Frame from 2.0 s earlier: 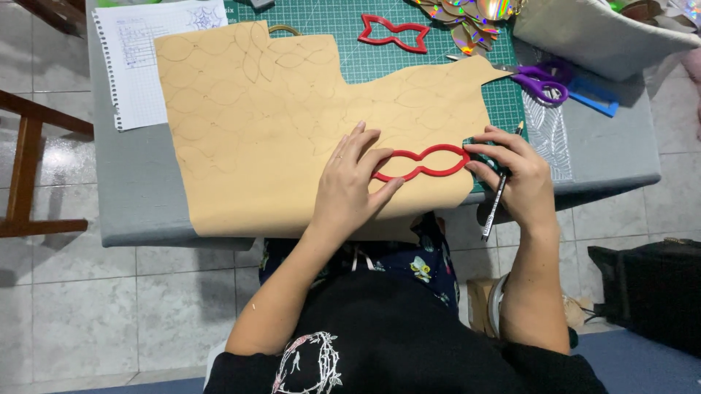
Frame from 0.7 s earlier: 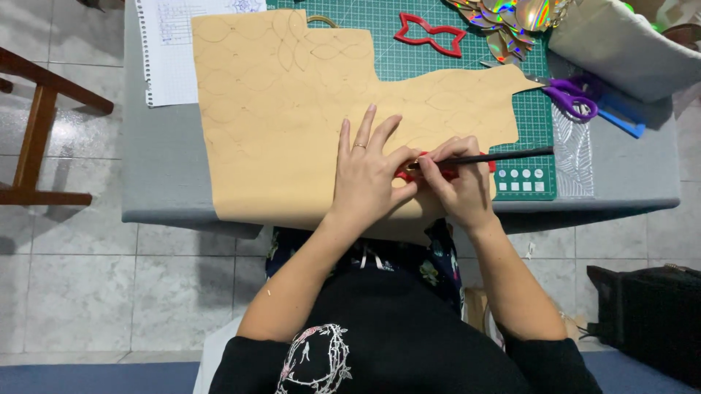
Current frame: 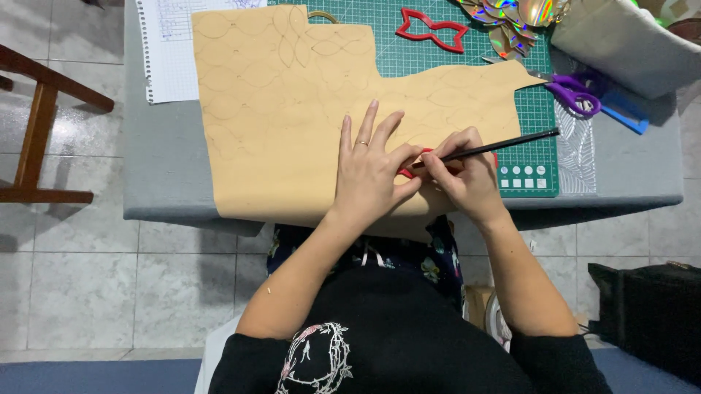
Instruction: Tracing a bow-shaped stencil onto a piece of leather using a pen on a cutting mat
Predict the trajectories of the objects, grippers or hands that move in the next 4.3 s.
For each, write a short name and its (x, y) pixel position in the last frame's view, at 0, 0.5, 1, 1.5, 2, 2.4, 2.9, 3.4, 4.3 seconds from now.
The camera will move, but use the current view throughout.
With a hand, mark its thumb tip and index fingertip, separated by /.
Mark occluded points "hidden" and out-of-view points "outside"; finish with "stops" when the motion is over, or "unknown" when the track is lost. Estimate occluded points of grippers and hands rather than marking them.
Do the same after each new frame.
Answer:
black pencil: (485, 149) (520, 116) (528, 117) (487, 153) (523, 163) (537, 150) (573, 145) (541, 155) (568, 120)
right hand: (425, 157)/(444, 155) (461, 145)/(476, 142) (466, 136)/(481, 133) (429, 161)/(449, 153) (462, 157)/(485, 156) (473, 150)/(497, 149) (509, 148)/(532, 149) (479, 156)/(501, 155) (505, 147)/(526, 140)

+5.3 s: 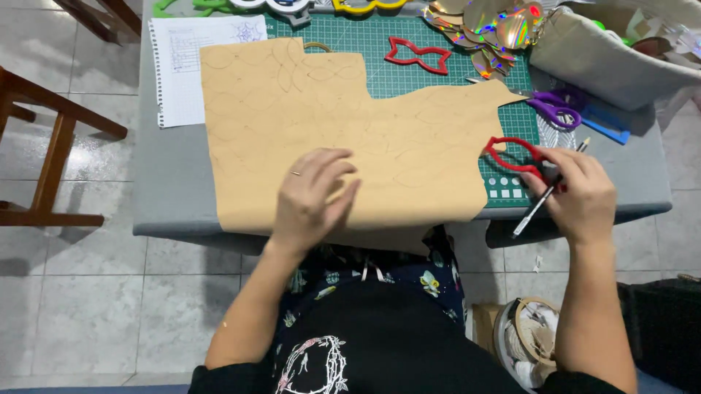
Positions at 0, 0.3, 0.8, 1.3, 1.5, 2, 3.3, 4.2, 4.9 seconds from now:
black pencil: (551, 188) (582, 193) (557, 184) (427, 124) (429, 126) (419, 132) (480, 123) (484, 124) (512, 137)
left hand: (359, 179)/(353, 173) (257, 111)/(254, 113) (277, 60)/(273, 62) (271, 72)/(264, 74) (275, 78)/(265, 74) (303, 117)/(281, 77) stops
right hand: (523, 174)/(538, 149) (577, 162)/(571, 144) (516, 140)/(527, 142) (365, 134)/(382, 127) (367, 133)/(383, 136) (359, 136)/(374, 141) (410, 119)/(426, 124) (417, 123)/(433, 126) (443, 129)/(459, 134)

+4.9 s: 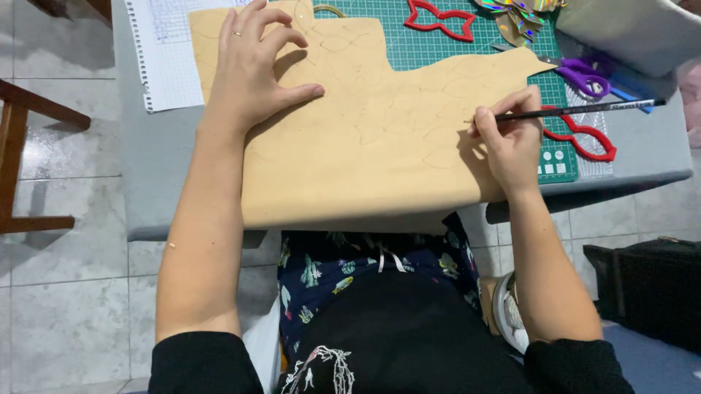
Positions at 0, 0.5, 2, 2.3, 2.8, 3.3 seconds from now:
black pencil: (564, 111) (560, 121) (564, 144) (660, 183) (567, 134) (560, 139)
right hand: (481, 105)/(500, 110) (484, 116)/(500, 125) (489, 138)/(504, 142) (646, 129)/(607, 117) (485, 138)/(508, 140) (480, 139)/(499, 144)

